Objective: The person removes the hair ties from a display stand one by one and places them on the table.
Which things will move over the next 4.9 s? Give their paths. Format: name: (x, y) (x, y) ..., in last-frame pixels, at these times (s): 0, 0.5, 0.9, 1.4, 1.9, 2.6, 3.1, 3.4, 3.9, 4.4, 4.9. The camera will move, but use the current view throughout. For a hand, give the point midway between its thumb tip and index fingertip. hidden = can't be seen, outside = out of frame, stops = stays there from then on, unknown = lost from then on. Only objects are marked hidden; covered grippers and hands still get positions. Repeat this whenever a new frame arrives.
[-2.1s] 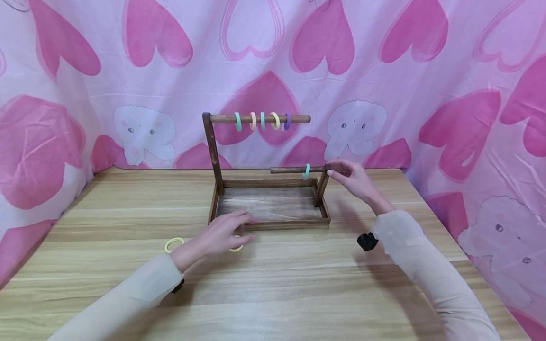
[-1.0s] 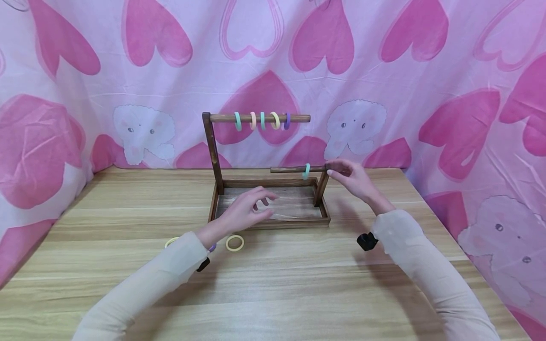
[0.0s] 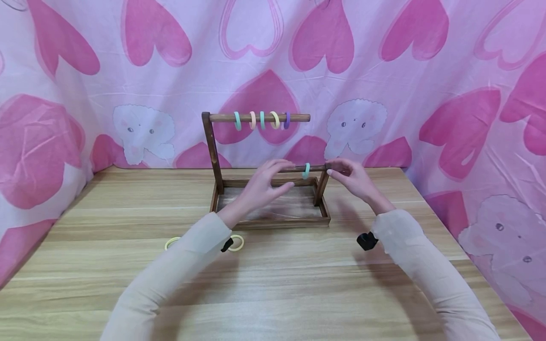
mint green hair tie: (307, 171) (307, 171) (307, 171) (307, 171) (307, 169) (307, 169) (296, 166) (290, 167) (281, 168) (271, 166) (265, 168)
left hand: (296, 175) (303, 168) (305, 169) (308, 167) (311, 170) (311, 172) (301, 170) (294, 171) (287, 171) (277, 170) (270, 172)

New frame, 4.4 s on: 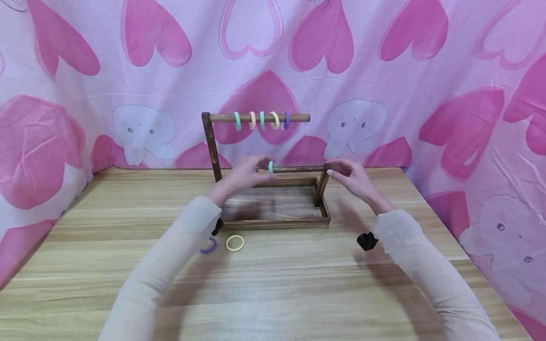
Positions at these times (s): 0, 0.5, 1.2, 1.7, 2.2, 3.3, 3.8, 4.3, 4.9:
mint green hair tie: (270, 167) (265, 169) (260, 180) (259, 188) (262, 199) (265, 228) (263, 237) (263, 240) (263, 241)
left hand: (277, 170) (270, 172) (264, 183) (263, 191) (266, 201) (269, 232) (267, 241) stops

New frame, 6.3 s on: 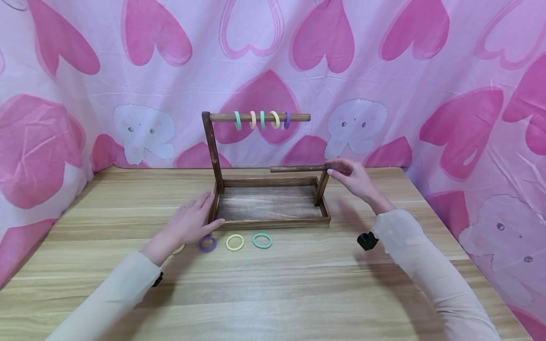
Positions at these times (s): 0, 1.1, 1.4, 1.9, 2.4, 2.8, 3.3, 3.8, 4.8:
purple hair tie: (288, 119) (288, 119) (288, 119) (288, 119) (288, 119) (288, 118) (292, 117) (307, 116) (321, 126)
right hand: (330, 167) (326, 138) (313, 122) (293, 116) (287, 117) (285, 118) (290, 118) (305, 116) (319, 125)

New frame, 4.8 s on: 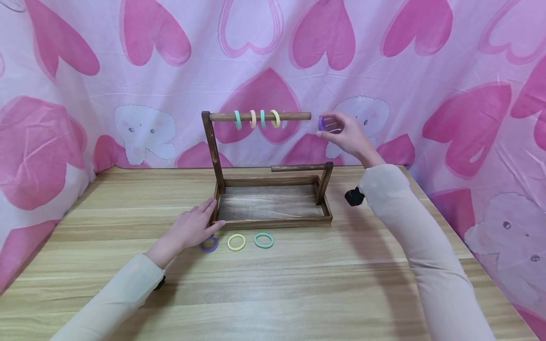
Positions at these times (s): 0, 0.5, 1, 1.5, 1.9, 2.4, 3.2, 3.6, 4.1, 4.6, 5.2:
purple hair tie: (322, 124) (321, 133) (322, 142) (325, 148) (329, 157) (323, 173) (313, 203) (307, 216) (300, 226) (294, 234) (291, 238)
right hand: (320, 124) (320, 132) (321, 143) (325, 149) (329, 158) (323, 175) (313, 207) (308, 218) (301, 230) (294, 238) (291, 241)

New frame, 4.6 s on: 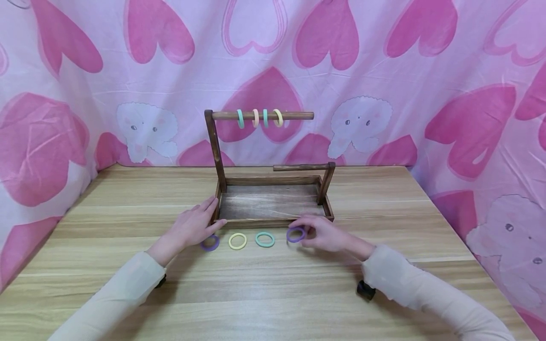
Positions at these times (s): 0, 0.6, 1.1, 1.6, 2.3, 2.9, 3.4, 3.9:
right hand: (295, 237) (292, 240) (294, 234) (301, 211) (315, 167) (317, 130) (304, 110) (287, 112)

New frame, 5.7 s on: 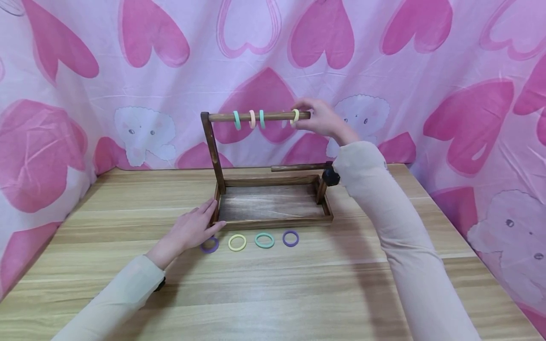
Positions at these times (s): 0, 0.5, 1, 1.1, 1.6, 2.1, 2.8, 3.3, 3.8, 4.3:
pale yellow hair tie: hidden (303, 117) (307, 116) (308, 116) (316, 115) (321, 116) (322, 129) (319, 144) (317, 157) (317, 168)

